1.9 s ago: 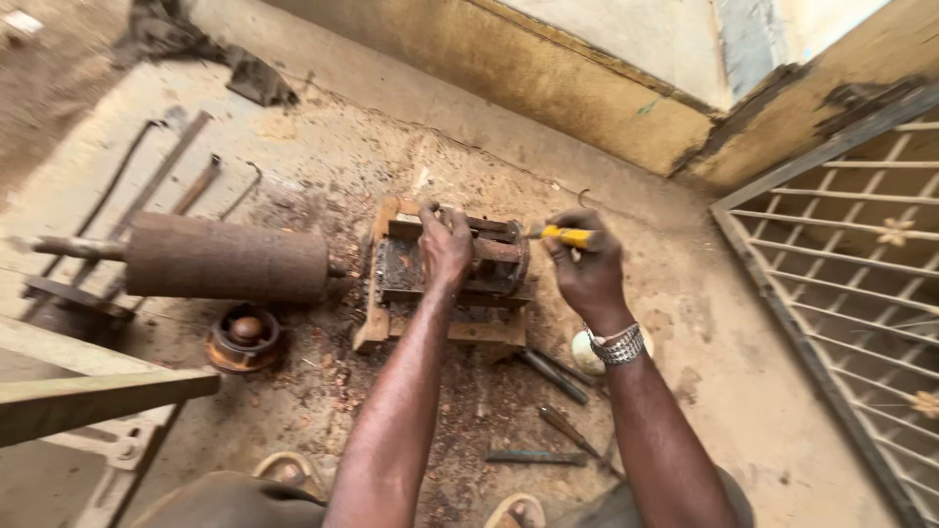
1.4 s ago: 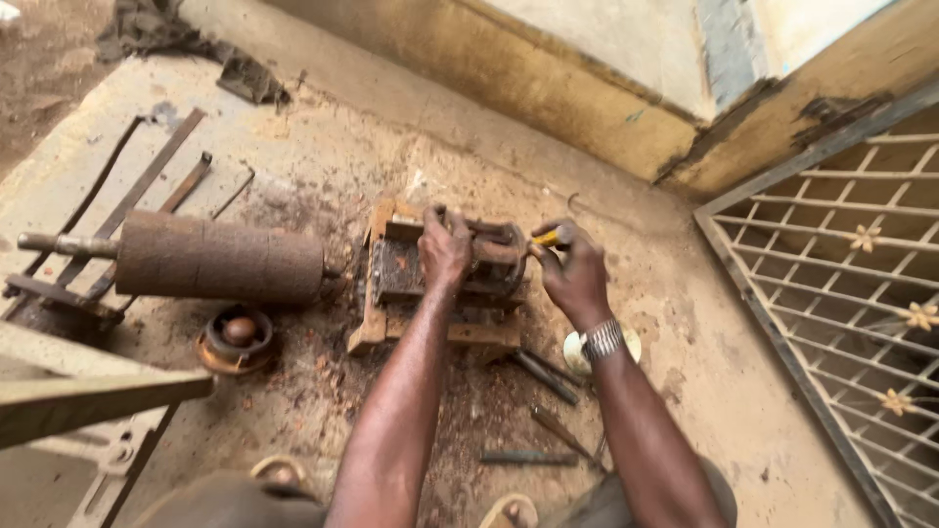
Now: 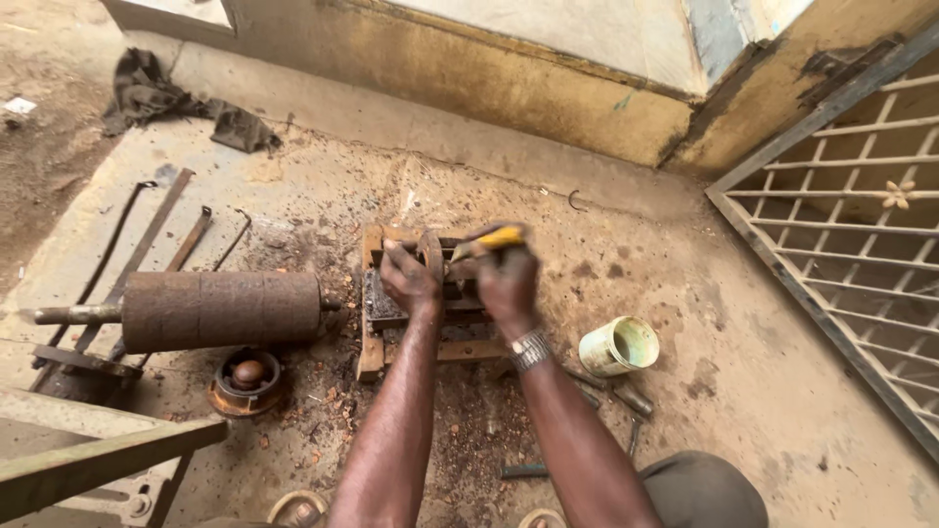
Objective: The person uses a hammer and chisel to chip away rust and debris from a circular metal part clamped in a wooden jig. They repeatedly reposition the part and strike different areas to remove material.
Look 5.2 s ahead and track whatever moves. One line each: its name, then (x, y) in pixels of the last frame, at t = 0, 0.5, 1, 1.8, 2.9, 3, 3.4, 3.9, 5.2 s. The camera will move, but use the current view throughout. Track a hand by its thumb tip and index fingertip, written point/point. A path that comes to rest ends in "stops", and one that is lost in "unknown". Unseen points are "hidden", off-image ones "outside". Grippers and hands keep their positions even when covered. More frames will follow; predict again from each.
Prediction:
yellow-handled chisel: (489, 242) (485, 255) (492, 263) (500, 272) (531, 254) (509, 256) (499, 246) (491, 252) (545, 260)
right hand: (479, 238)/(483, 231) (479, 245)/(485, 237) (488, 251)/(495, 242) (486, 263)/(478, 260) (520, 236)/(523, 232) (522, 238)/(525, 234) (496, 231)/(497, 230) (495, 231)/(499, 229) (504, 244)/(509, 237)

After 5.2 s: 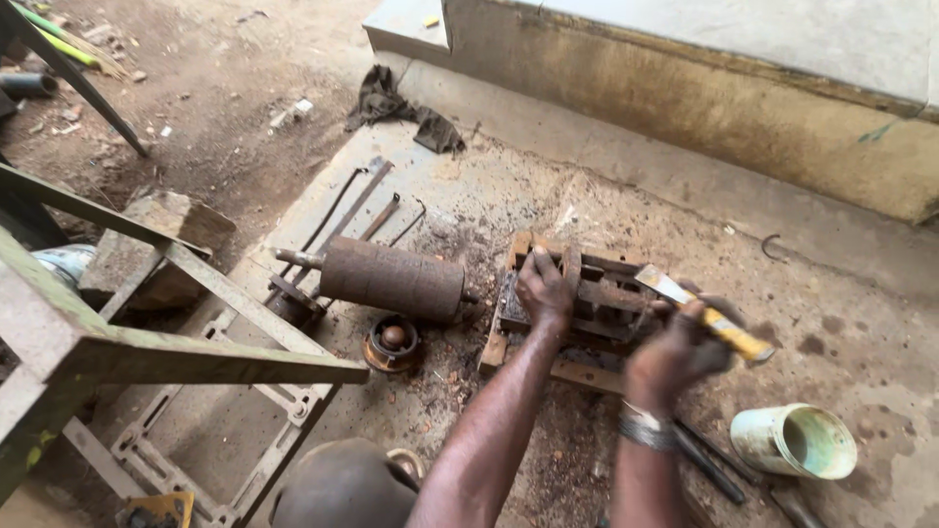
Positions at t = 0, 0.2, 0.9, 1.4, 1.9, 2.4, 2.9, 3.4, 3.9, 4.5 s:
yellow-handled chisel: (704, 314) (676, 307) (633, 303) (651, 327) (646, 313) (613, 298) (599, 291) (623, 319) (639, 286) (642, 273)
right hand: (656, 286)/(663, 278) (654, 292)/(662, 289) (645, 284)/(650, 285) (645, 309)/(643, 301) (606, 292)/(607, 285) (590, 291)/(596, 284) (581, 287)/(582, 289) (611, 307)/(610, 312) (640, 278)/(629, 272) (641, 269)/(630, 262)

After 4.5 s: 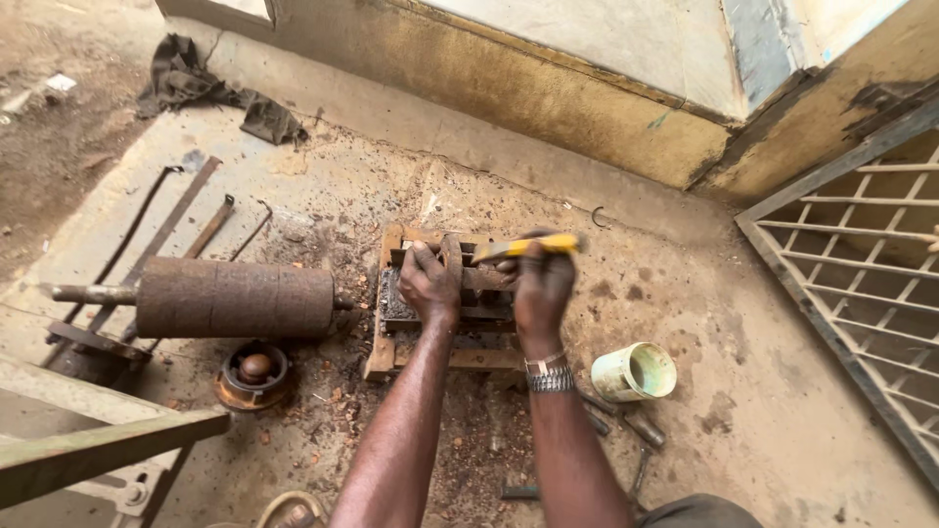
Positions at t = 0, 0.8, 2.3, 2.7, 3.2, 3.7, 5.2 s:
yellow-handled chisel: (525, 248) (516, 229) (554, 255) (540, 284) (546, 299) (506, 306) (515, 283)
left hand: (414, 241)/(426, 248) (445, 235)/(408, 242) (417, 255)/(428, 249) stops
right hand: (525, 245)/(513, 240) (516, 218)/(505, 226) (537, 247)/(525, 238) (542, 269)/(537, 252) (535, 289)/(532, 275) (504, 294)/(500, 282) (490, 276)/(487, 277)

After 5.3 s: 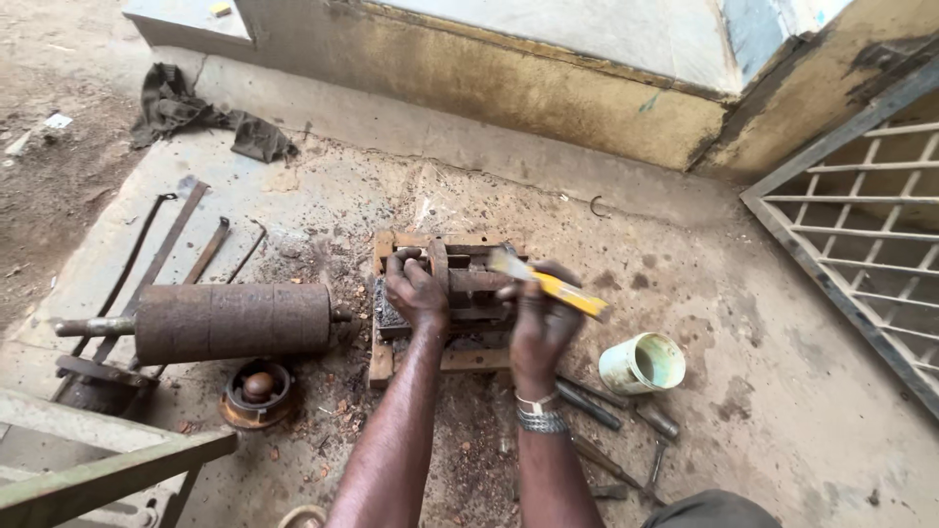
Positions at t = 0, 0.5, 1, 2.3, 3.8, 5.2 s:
yellow-handled chisel: (547, 285) (536, 295) (583, 382) (560, 363) (509, 262) (477, 322)
left hand: (406, 263)/(418, 256) (401, 251)/(411, 246) (449, 296)/(445, 255) (420, 235)/(414, 234) (419, 234)/(421, 233) (421, 242)/(419, 241)
right hand: (521, 276)/(522, 261) (508, 293)/(505, 291) (576, 385)/(570, 376) (556, 357)/(550, 350) (493, 262)/(497, 252) (474, 310)/(477, 307)

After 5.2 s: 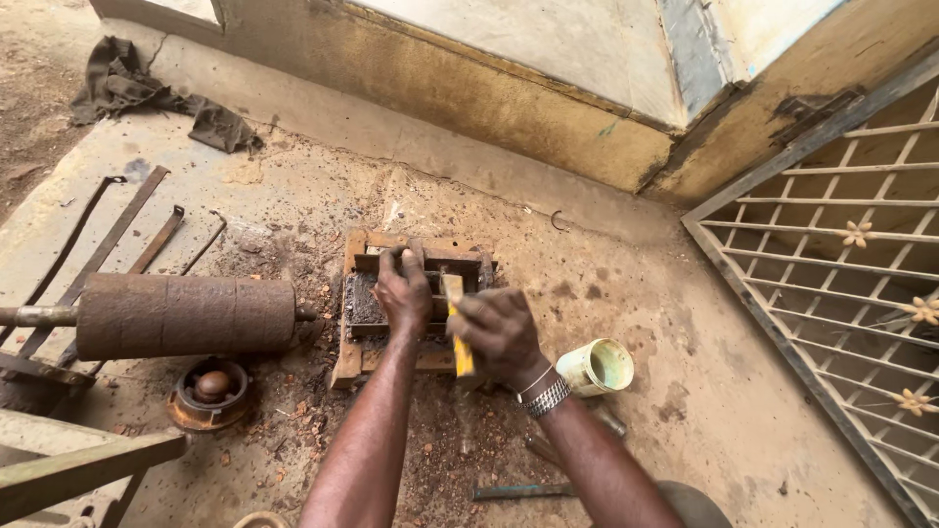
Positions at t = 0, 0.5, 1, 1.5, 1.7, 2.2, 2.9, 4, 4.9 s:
yellow-handled chisel: (458, 326) (463, 328) (468, 302) (460, 300) (471, 311) (474, 325) (465, 309) (478, 288) (512, 319)
right hand: (455, 314)/(458, 310) (463, 333)/(459, 333) (462, 298)/(460, 302) (460, 299)/(455, 300) (471, 292)/(462, 298) (465, 319)/(467, 319) (459, 315)/(464, 315) (469, 287)/(474, 282) (496, 314)/(500, 314)

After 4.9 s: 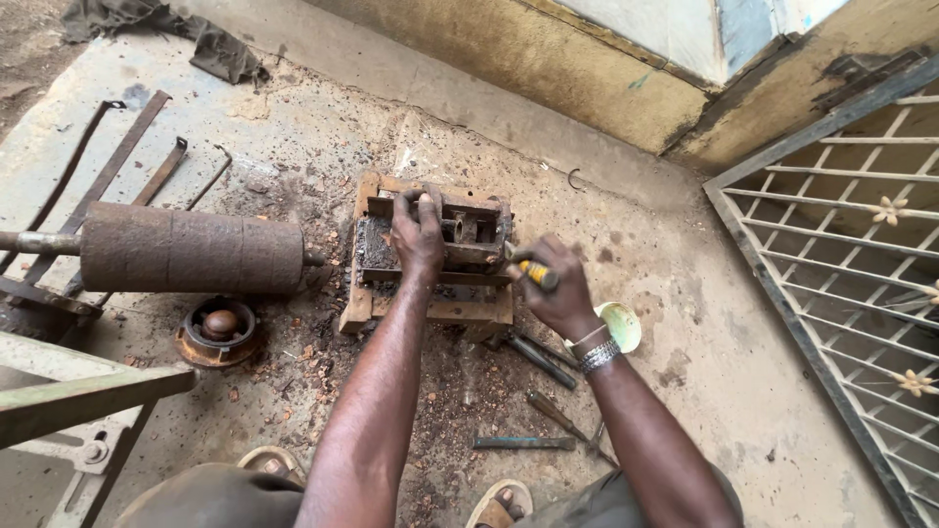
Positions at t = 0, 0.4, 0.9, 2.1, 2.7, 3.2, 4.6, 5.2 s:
yellow-handled chisel: (533, 271) (521, 252) (527, 281) (543, 344) (514, 336) (509, 380) (541, 300) (499, 345)
rusty cylindrical metal cage part: (469, 232) (468, 232) (471, 231) (456, 233) (463, 234) (462, 235) (433, 246) (433, 249)
left hand: (421, 191)/(418, 187) (421, 188)/(412, 187) (423, 187)/(419, 185) (433, 182)/(397, 186) (427, 201)/(414, 189) (430, 197)/(416, 191) (405, 221)/(405, 202) (400, 217)/(390, 190)
right hand: (517, 266)/(521, 265) (501, 253)/(505, 245) (507, 284)/(515, 274) (544, 357)/(543, 333) (511, 356)/(513, 333) (518, 395)/(524, 394) (530, 307)/(553, 318) (508, 360)/(517, 356)

